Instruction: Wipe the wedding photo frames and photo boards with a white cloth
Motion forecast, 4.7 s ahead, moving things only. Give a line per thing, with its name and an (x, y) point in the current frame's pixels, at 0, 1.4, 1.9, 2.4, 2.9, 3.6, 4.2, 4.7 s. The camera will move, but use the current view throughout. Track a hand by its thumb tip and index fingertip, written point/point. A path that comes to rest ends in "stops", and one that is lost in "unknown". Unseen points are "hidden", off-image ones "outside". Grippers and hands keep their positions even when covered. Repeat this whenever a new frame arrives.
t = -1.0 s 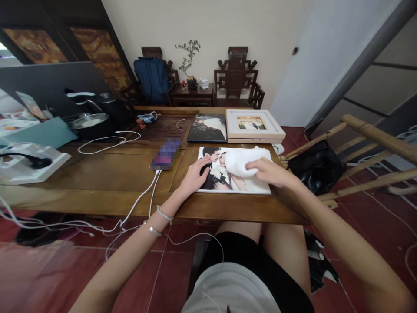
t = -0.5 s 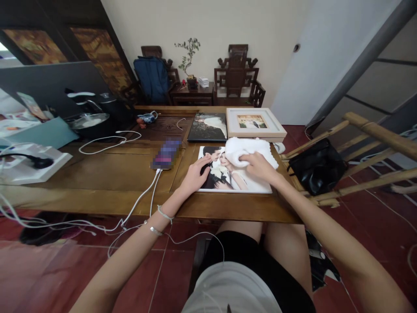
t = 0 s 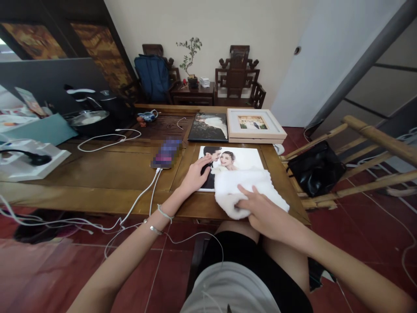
white cloth: (246, 190) (237, 164) (238, 153) (240, 184) (235, 151) (253, 178) (219, 144) (245, 145)
right hand: (257, 213)/(233, 208) (241, 179)/(224, 177) (236, 167)/(222, 165) (247, 206)/(224, 202) (231, 163)/(219, 159) (262, 197)/(240, 194) (218, 154)/(208, 152) (250, 155)/(237, 151)

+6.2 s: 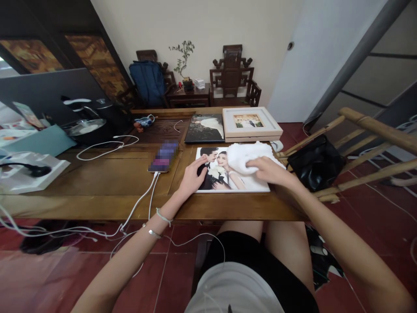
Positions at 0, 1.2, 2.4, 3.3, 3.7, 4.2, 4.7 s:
white cloth: (253, 157) (236, 154) (218, 170) (219, 145) (232, 145) (262, 176) (250, 159)
left hand: (206, 167)/(211, 161) (206, 167)/(210, 160) (187, 157)/(196, 146) (209, 169)/(214, 163) (209, 169)/(215, 162) (209, 169)/(213, 161) (202, 159)/(200, 147)
right hand: (261, 173)/(242, 170) (237, 169)/(223, 167) (223, 187)/(206, 190) (217, 159)/(207, 157) (235, 157)/(223, 155) (271, 198)/(251, 192) (251, 178)/(235, 173)

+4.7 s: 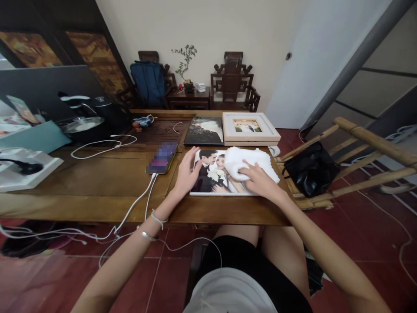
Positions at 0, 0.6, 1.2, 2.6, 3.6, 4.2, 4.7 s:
white cloth: (250, 163) (240, 135) (302, 161) (259, 172) (254, 167) (254, 168) (257, 175)
white wedding photo board with gold stand: (227, 172) (220, 141) (235, 165) (226, 173) (226, 171) (227, 176) (227, 175)
left hand: (202, 161)/(201, 149) (174, 134)/(176, 113) (200, 163)/(204, 162) (206, 172)/(197, 170) (210, 178)/(207, 167) (206, 175)/(206, 166) (206, 175)/(205, 164)
right hand: (250, 182)/(234, 176) (235, 165)/(235, 157) (303, 160)/(314, 156) (266, 191)/(249, 191) (263, 184)/(245, 180) (259, 185)/(244, 180) (264, 193)/(245, 190)

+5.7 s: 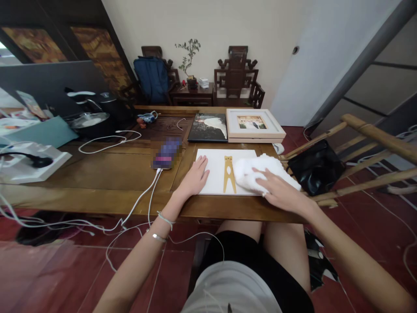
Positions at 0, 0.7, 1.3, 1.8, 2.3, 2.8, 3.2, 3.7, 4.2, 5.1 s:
white cloth: (265, 173) (253, 149) (267, 192) (251, 152) (247, 188) (236, 153) (235, 189) (232, 156) (233, 180) (241, 149)
left hand: (209, 171)/(209, 160) (209, 171)/(209, 160) (208, 170)/(209, 160) (208, 170)/(209, 160) (208, 171)/(209, 160) (207, 170)/(208, 160) (206, 170)/(209, 160) (201, 162)/(205, 155) (204, 164)/(207, 158) (207, 170)/(210, 163)
right hand: (266, 191)/(252, 186) (247, 156)/(243, 157) (276, 219)/(256, 214) (244, 160)/(237, 157) (247, 212)/(226, 202) (229, 166)/(218, 160) (224, 210)/(212, 205) (220, 168)/(209, 163) (229, 199)/(215, 198) (232, 151)/(230, 151)

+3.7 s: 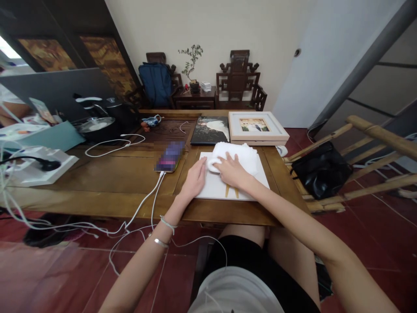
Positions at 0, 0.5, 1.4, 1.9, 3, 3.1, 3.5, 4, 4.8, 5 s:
white cloth: (235, 159) (237, 184) (244, 152) (271, 185) (276, 199) (274, 192) (257, 152) (278, 197) (246, 158) (251, 182)
left hand: (204, 165)/(207, 158) (206, 167)/(209, 161) (210, 173)/(213, 166) stops
right hand: (223, 171)/(212, 166) (233, 203)/(218, 202) (235, 154)/(233, 154) (275, 204)/(256, 197) (286, 225)/(265, 220) (281, 212)/(262, 207) (255, 160)/(249, 161) (286, 221)/(266, 217) (240, 170)/(228, 164) (251, 202)/(232, 195)

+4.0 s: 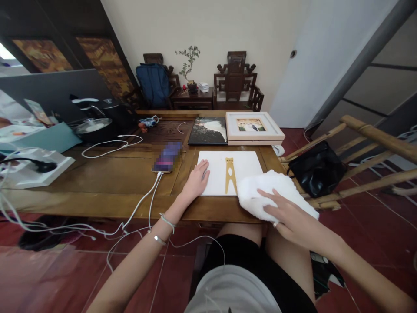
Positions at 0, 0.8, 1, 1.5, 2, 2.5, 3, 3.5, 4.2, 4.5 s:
white cloth: (274, 195) (242, 157) (247, 181) (243, 165) (239, 172) (234, 168) (235, 174) (234, 172) (236, 184) (237, 158)
right hand: (281, 219)/(262, 215) (236, 169)/(225, 164) (248, 201)/(229, 194) (237, 179)/(224, 172) (232, 188)/(220, 186) (228, 182)/(217, 180) (225, 190)/(215, 188) (228, 186)/(216, 184) (233, 200)/(224, 204) (232, 169)/(225, 171)

